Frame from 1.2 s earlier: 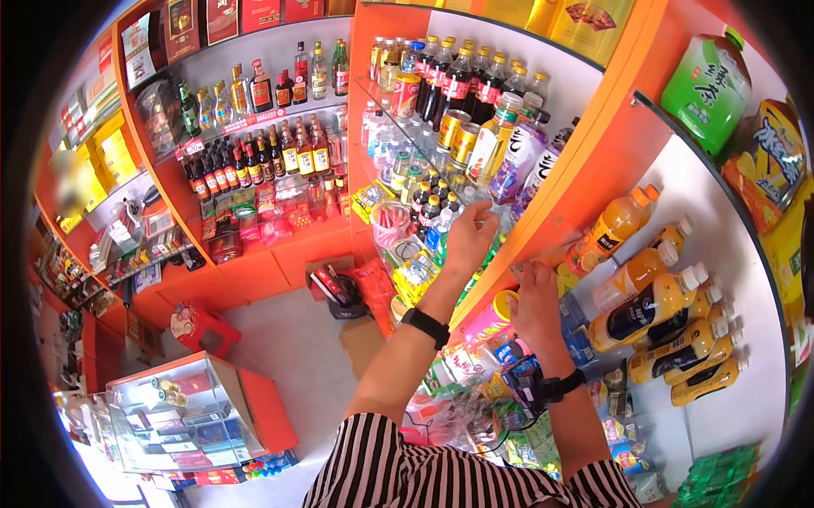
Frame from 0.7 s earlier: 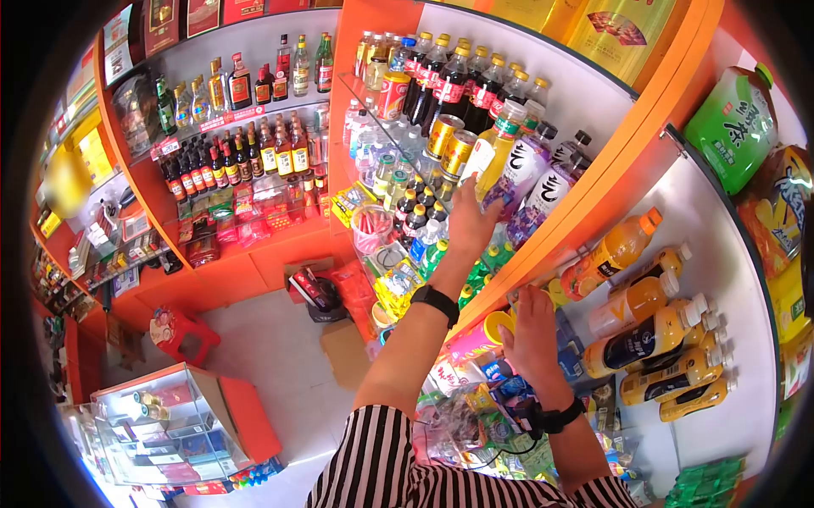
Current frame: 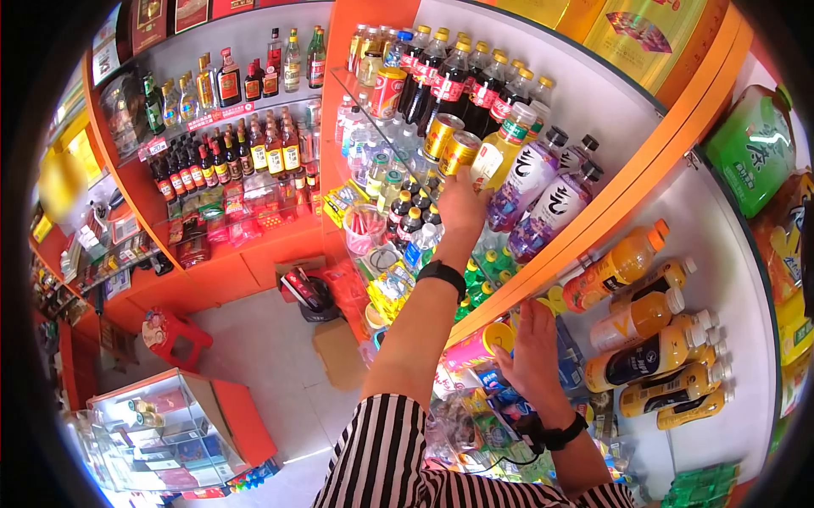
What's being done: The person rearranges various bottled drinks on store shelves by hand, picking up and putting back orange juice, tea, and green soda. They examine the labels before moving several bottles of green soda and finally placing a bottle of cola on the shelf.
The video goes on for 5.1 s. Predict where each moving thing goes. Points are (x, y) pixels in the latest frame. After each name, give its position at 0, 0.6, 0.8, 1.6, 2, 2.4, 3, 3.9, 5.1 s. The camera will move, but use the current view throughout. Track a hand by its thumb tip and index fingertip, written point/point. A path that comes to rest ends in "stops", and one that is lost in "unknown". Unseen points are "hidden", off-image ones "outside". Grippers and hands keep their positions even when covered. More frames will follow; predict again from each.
cola bottle with red label and yellow cap: (446, 90) (446, 90) (446, 90) (446, 90) (450, 94) (453, 97) (454, 219) outside (704, 462)
gold drink can: (441, 136) (443, 133) (443, 131) (464, 131) (465, 134) (465, 134) (465, 134) hidden hidden
left hand: (490, 193)/(467, 172) (442, 144)/(421, 133) (444, 137)/(427, 129) (458, 136)/(446, 130) (480, 55)/(466, 33) (464, 61)/(468, 45) (445, 126)/(434, 70) unknown
right hand: (499, 348)/(526, 304) (496, 350)/(529, 301) (495, 350)/(529, 300) (490, 353)/(528, 302) (489, 354)/(528, 304) (488, 358)/(526, 305) (490, 356)/(525, 307) outside/(660, 495) outside

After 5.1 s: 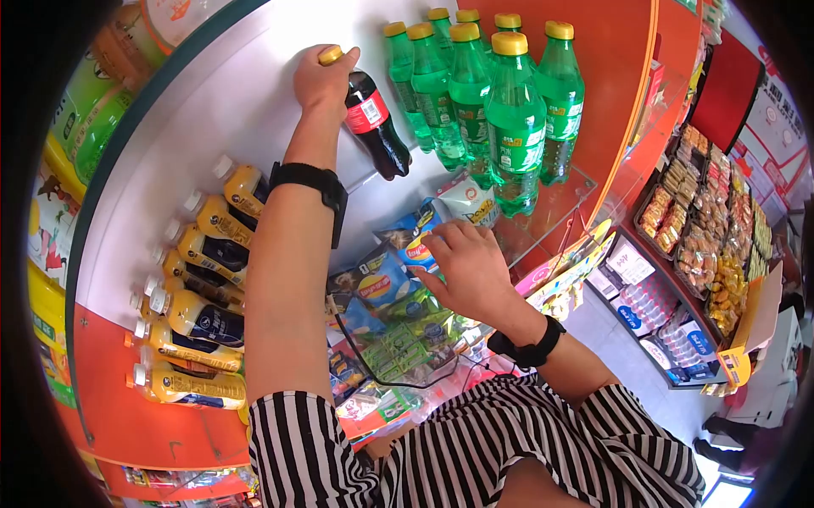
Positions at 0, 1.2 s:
left hand: (355, 52)/(335, 49) (372, 54)/(338, 55)

